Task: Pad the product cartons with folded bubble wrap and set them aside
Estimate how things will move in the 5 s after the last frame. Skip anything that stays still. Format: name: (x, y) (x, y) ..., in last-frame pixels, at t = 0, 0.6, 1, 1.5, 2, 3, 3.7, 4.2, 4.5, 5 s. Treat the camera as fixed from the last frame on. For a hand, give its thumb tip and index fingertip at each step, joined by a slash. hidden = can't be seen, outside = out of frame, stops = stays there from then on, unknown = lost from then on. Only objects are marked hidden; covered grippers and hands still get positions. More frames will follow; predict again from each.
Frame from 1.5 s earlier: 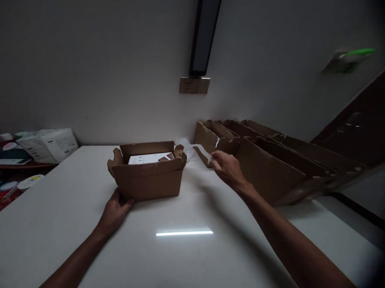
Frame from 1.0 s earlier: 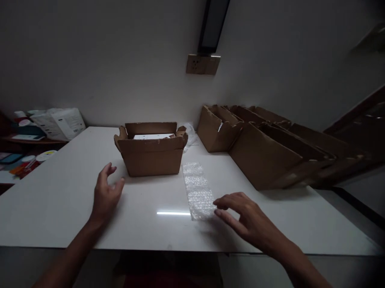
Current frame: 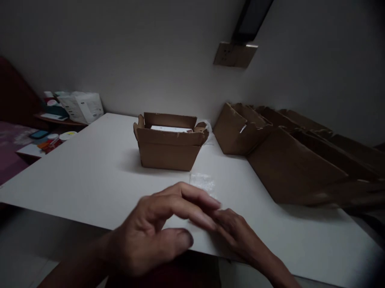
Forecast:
bubble wrap strip: (202, 186) (203, 195) (201, 211) (193, 215) (213, 193) (170, 143) (177, 127) (154, 127) (151, 127) (150, 127)
left hand: (170, 228)/(184, 221) (190, 218)/(199, 218) (190, 210)/(195, 211) (193, 213)/(182, 190) (157, 147)/(163, 131) (150, 146)/(160, 143) (148, 142)/(153, 133) (147, 144)/(138, 123) (147, 146)/(141, 125) (149, 145)/(146, 131)
right hand: (212, 219)/(205, 216) (214, 223)/(205, 216) (212, 230)/(206, 223) (207, 222)/(201, 215) (222, 199)/(219, 198) (178, 138)/(182, 144) (180, 123)/(177, 123) (157, 126)/(155, 125) (152, 123)/(155, 124) (193, 150)/(195, 140)

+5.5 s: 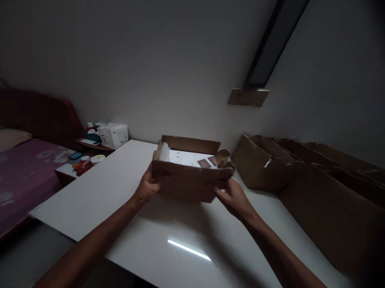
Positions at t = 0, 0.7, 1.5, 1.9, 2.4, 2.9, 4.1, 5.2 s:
cardboard carton with white product box: (190, 170) (138, 153) (131, 134) stops
cardboard carton with red packets: (331, 216) (331, 216) (331, 216) (331, 216) (331, 216) (331, 216) (213, 220) (188, 180)
bubble wrap strip: (164, 152) (121, 149) hidden hidden hidden hidden hidden hidden
left hand: (173, 175)/(166, 157) (129, 167)/(116, 154) (132, 154)/(123, 145) (132, 155)/(125, 145) (133, 160)/(126, 154) (171, 204)/(170, 193) (193, 235)/(186, 211) (174, 198)/(165, 187)
right hand: (213, 184)/(212, 176) (155, 158)/(158, 152) (138, 154)/(143, 147) (139, 151)/(143, 145) (143, 193)/(145, 180) (316, 215)/(316, 200) (271, 260)/(248, 239) (248, 174)/(244, 171)

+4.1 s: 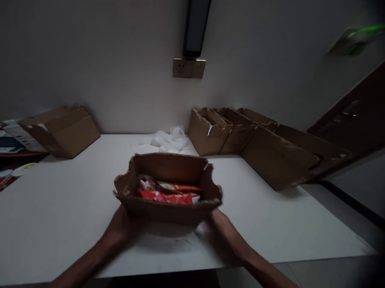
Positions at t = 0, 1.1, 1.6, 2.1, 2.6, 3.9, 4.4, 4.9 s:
cardboard carton with red packets: (168, 192) (142, 164) (142, 161) (155, 146) (154, 145) (151, 144) stops
bubble wrap strip: hidden (185, 141) (189, 189) (193, 186) (189, 188) (155, 236) (152, 221) (154, 234)
left hand: (149, 212)/(143, 193) (131, 185)/(122, 177) (130, 184)/(122, 173) (139, 166)/(134, 155) (139, 159)/(133, 154) (139, 251)/(141, 225) (135, 250)/(143, 239) (127, 255)/(135, 247)
right hand: (208, 205)/(196, 196) (194, 143)/(191, 141) (189, 174)/(186, 165) unknown

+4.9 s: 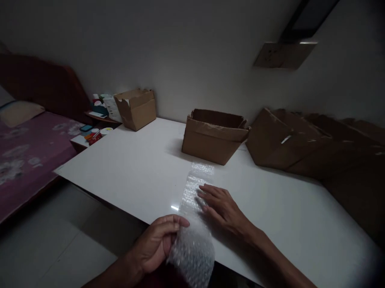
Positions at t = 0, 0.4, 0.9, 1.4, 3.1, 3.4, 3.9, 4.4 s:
cardboard carton with red packets: (214, 137) (214, 137) (214, 137) (214, 137) (221, 171) (220, 200) (216, 197) (216, 196)
bubble wrap strip: (196, 220) (200, 195) (193, 197) (192, 201) (342, 188) (221, 175) (203, 182) (218, 187)
left hand: (181, 225)/(184, 222) (183, 199)/(182, 190) (183, 216)/(193, 208) (184, 220)/(192, 207) (194, 173)/(203, 176) (180, 205)/(191, 212) (184, 204)/(196, 209) (170, 194)/(172, 170)
right hand: (205, 207)/(197, 196) (220, 227)/(213, 210) (207, 216)/(198, 212) (204, 221)/(195, 216) (350, 196)/(335, 183) (234, 172)/(245, 182) (208, 185)/(211, 188) (247, 235)/(243, 217)

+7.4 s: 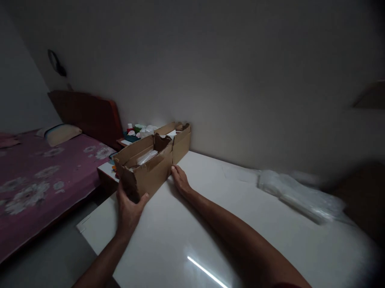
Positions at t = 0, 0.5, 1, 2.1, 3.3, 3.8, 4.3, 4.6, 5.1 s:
cardboard carton with white and purple packs: (364, 204) (364, 204) (364, 204) hidden (309, 263) (348, 277) (316, 236) outside outside
right hand: (172, 168)/(171, 167) (165, 182)/(164, 178) (288, 254)/(282, 240) unknown

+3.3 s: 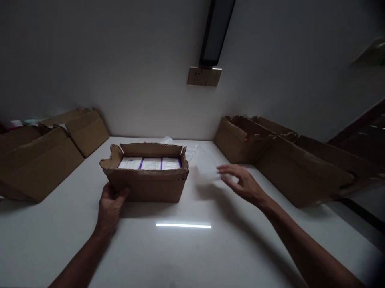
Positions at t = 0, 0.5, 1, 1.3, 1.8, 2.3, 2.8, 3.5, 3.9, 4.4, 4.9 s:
cardboard carton with white and purple packs: (147, 172) (162, 170) (165, 159) (167, 163) stops
bubble wrap strip: (206, 164) (218, 217) (215, 199) (216, 204) (223, 226) (220, 214) (216, 224) (237, 227) (204, 235) (203, 237) (211, 236)
left hand: (128, 185)/(119, 178) (143, 184)/(135, 176) (147, 185)/(140, 172) (152, 206)/(141, 184) (191, 241)/(196, 206) (197, 229)/(200, 199) (198, 234)/(197, 199) (221, 250)/(217, 230) (202, 261)/(198, 238) (199, 280)/(198, 269) (203, 277)/(201, 259)
right hand: (222, 174)/(217, 172) (193, 192)/(186, 172) (211, 180)/(214, 178) (221, 175)/(222, 178) (245, 227)/(236, 209) (241, 210)/(234, 208) (228, 224)/(221, 195) (266, 167)/(262, 165) (216, 184)/(211, 179) (210, 182)/(208, 184) (220, 177)/(217, 171)

